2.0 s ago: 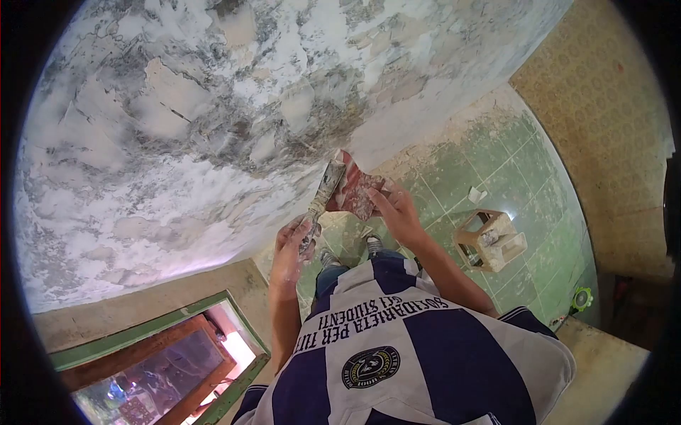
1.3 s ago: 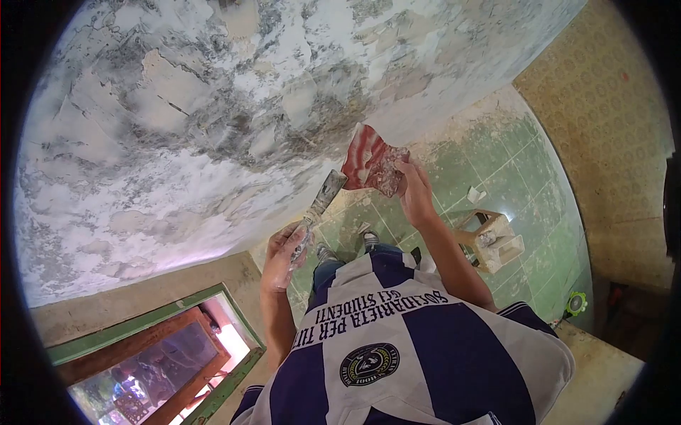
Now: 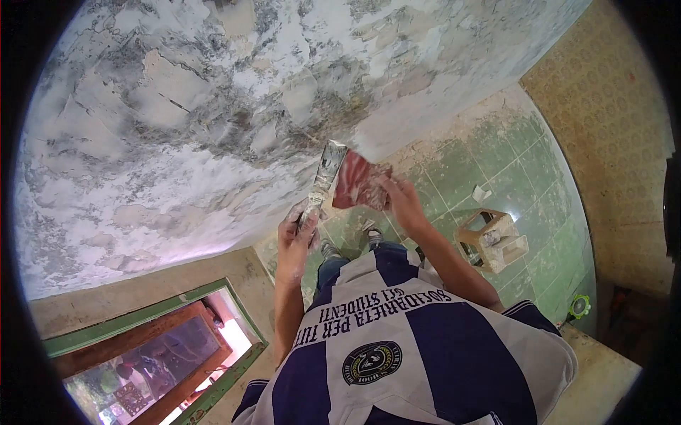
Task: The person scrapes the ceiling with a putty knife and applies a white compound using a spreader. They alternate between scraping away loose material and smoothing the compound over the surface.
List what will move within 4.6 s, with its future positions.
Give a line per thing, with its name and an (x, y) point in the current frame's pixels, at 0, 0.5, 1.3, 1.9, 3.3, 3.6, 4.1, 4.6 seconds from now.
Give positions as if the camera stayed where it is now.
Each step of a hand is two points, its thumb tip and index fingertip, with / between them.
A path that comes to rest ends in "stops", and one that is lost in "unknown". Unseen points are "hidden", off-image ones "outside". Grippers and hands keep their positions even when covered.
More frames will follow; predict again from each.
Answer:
narrow metal putty knife: (319, 187) (289, 204) (270, 245) (325, 256) (467, 407) (490, 416) outside outside
wide red plastic spreader: (359, 181) (360, 182) (340, 119) (383, 215) (500, 380) (503, 388) (488, 421) outside
left hand: (313, 213)/(320, 209) (278, 216)/(281, 202) (270, 259)/(263, 250) (324, 277)/(327, 276) (478, 408)/(475, 405) (496, 418)/(492, 417) outside outside
right hand: (377, 180)/(368, 178) (390, 178)/(377, 175) (361, 118)/(357, 118) (401, 212)/(393, 213) (508, 381)/(502, 379) (510, 390)/(506, 388) (496, 422)/(502, 410) outside

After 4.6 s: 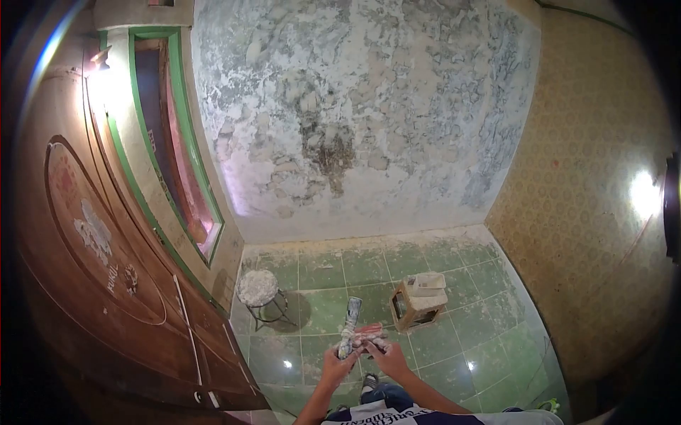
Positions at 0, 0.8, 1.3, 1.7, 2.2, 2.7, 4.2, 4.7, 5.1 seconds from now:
narrow metal putty knife: (349, 326) (371, 259) (335, 236) (303, 202) (291, 177) (306, 145) (272, 141) (279, 123) (279, 123)
wide red plastic spreader: (368, 336) (381, 261) (345, 239) (312, 203) (298, 178) (312, 144) (312, 102) (297, 111) (290, 116)
left hand: (361, 349)/(359, 350) (380, 273)/(377, 277) (345, 247)/(345, 249) (312, 209)/(312, 211) (297, 181)/(297, 184) (310, 148)/(309, 150) (273, 144)/(272, 147) (273, 125)/(273, 128) (273, 126)/(273, 129)
right hand: (368, 345)/(366, 342) (389, 272)/(382, 274) (383, 245)/(386, 250) (342, 209)/(344, 213) (321, 177)/(319, 175) (313, 148)/(311, 152) (311, 108)/(312, 104) (302, 111)/(303, 110) (294, 117)/(293, 117)

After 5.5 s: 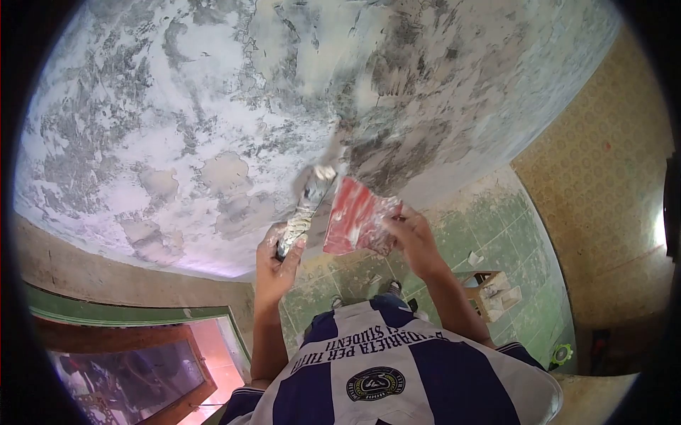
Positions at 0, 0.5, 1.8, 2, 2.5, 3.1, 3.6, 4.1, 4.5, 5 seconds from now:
narrow metal putty knife: (304, 211) (285, 216) (279, 240) (277, 240) (280, 241) (281, 242) (311, 225) (322, 224) (316, 225) (308, 212)
wide red plastic spreader: (359, 219) (376, 206) (396, 91) (404, 109) (395, 86) (395, 77) (395, 162) (365, 193) (371, 184) (349, 223)
left hand: (301, 236)/(300, 233) (273, 228)/(270, 216) (282, 247)/(275, 241) (283, 247)/(275, 241) (284, 248)/(278, 242) (285, 249)/(280, 243) (305, 250)/(304, 248) (313, 250)/(314, 253) (308, 251)/(311, 253) (302, 237)/(305, 243)
right hand: (379, 223)/(375, 218) (412, 211)/(396, 201) (396, 126)/(384, 104) (413, 142)/(406, 119) (400, 120)/(384, 100) (399, 110)/(383, 89) (425, 171)/(415, 152) (388, 201)/(377, 194) (396, 190)/(388, 181) (374, 223)/(367, 219)

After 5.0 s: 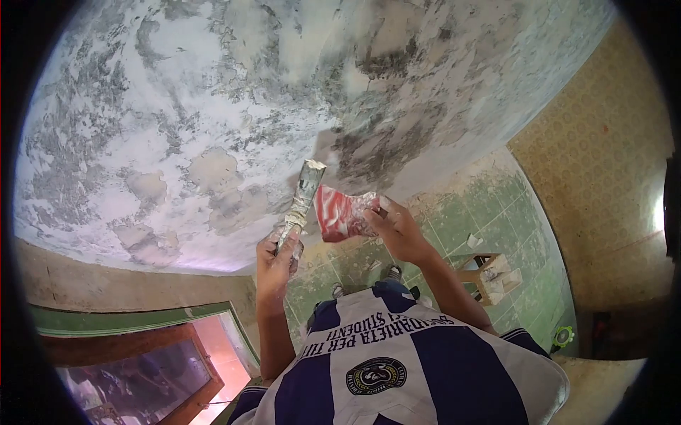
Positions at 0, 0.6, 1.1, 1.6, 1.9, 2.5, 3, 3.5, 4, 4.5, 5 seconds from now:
narrow metal putty knife: (300, 205) (364, 202) (357, 198) (322, 222) (318, 234) (300, 240) (304, 236) (303, 240) (302, 238) (301, 234) (278, 252)
wide red plastic spreader: (344, 214) (396, 207) (423, 203) (441, 162) (449, 102) (411, 92) (415, 100) (402, 105) (407, 39) (432, 70) (378, 113)
left hand: (295, 231)/(299, 237) (359, 227)/(361, 232) (345, 210)/(351, 194) (329, 233)/(321, 226) (326, 242)/(318, 236) (306, 249)/(299, 243) (310, 244)/(303, 238) (309, 249)/(303, 244) (304, 247)/(297, 241) (305, 248)/(300, 244) (283, 266)/(279, 263)
right hand: (369, 213)/(362, 209) (413, 204)/(406, 201) (448, 202)/(437, 197) (460, 173)/(451, 161) (456, 120)/(447, 106) (415, 123)/(404, 107) (415, 129)/(412, 110) (423, 101)/(413, 97) (430, 24)/(415, 29) (431, 103)/(429, 94) (390, 144)/(382, 123)

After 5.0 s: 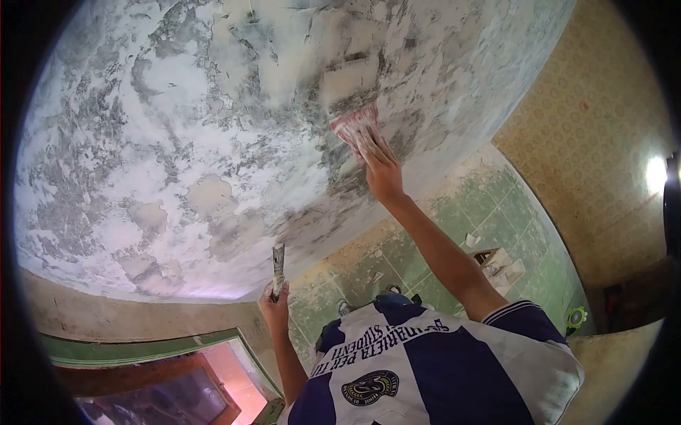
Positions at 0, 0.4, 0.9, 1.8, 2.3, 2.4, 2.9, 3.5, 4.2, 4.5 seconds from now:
wide red plastic spreader: (356, 126) (375, 31) (364, 142) (365, 162) outside outside (362, 171) outside (343, 169) (350, 158)
right hand: (371, 155)/(361, 136) (385, 69)/(377, 41) (376, 171)/(365, 150) (382, 190)/(370, 172) (386, 8)/outside (375, 27)/outside (372, 199)/(363, 181) outside (363, 198)/(355, 179) (379, 167)/(371, 153)

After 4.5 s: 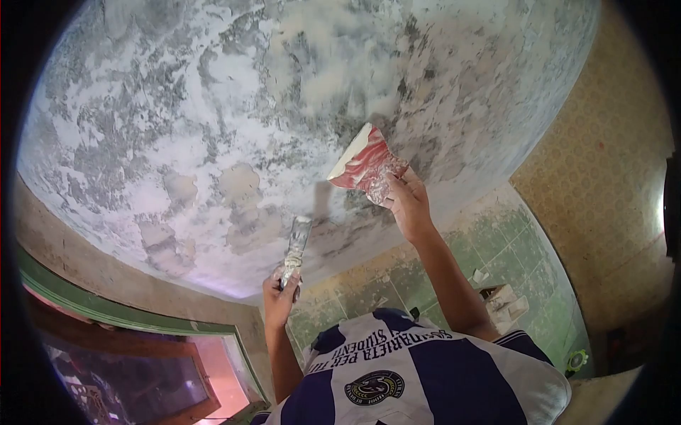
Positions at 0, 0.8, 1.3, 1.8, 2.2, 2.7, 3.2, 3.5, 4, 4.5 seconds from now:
narrow metal putty knife: (294, 253) (306, 244) (305, 239) (303, 233) (297, 228) (280, 241) (282, 260) (283, 263) (289, 265) (274, 275)
wide red plastic spreader: (367, 165) (359, 184) (355, 187) (342, 212) (344, 231) (338, 235) (368, 183) (377, 177) (354, 115) (357, 162)
left hand: (296, 272)/(297, 275) (304, 265)/(303, 269) (301, 261)/(301, 265) (299, 254)/(303, 256) (300, 248)/(300, 245) (277, 250)/(278, 234) (288, 264)/(284, 257) (288, 270)/(284, 264) (293, 273)/(289, 267) (279, 283)/(274, 275)
right hand: (391, 175)/(386, 164) (384, 191)/(378, 178) (377, 193)/(372, 188) (361, 214)/(353, 207) (359, 233)/(354, 228) (364, 237)/(354, 235) (387, 197)/(382, 191) (387, 192)/(385, 187) (358, 148)/(356, 130) (360, 197)/(350, 179)

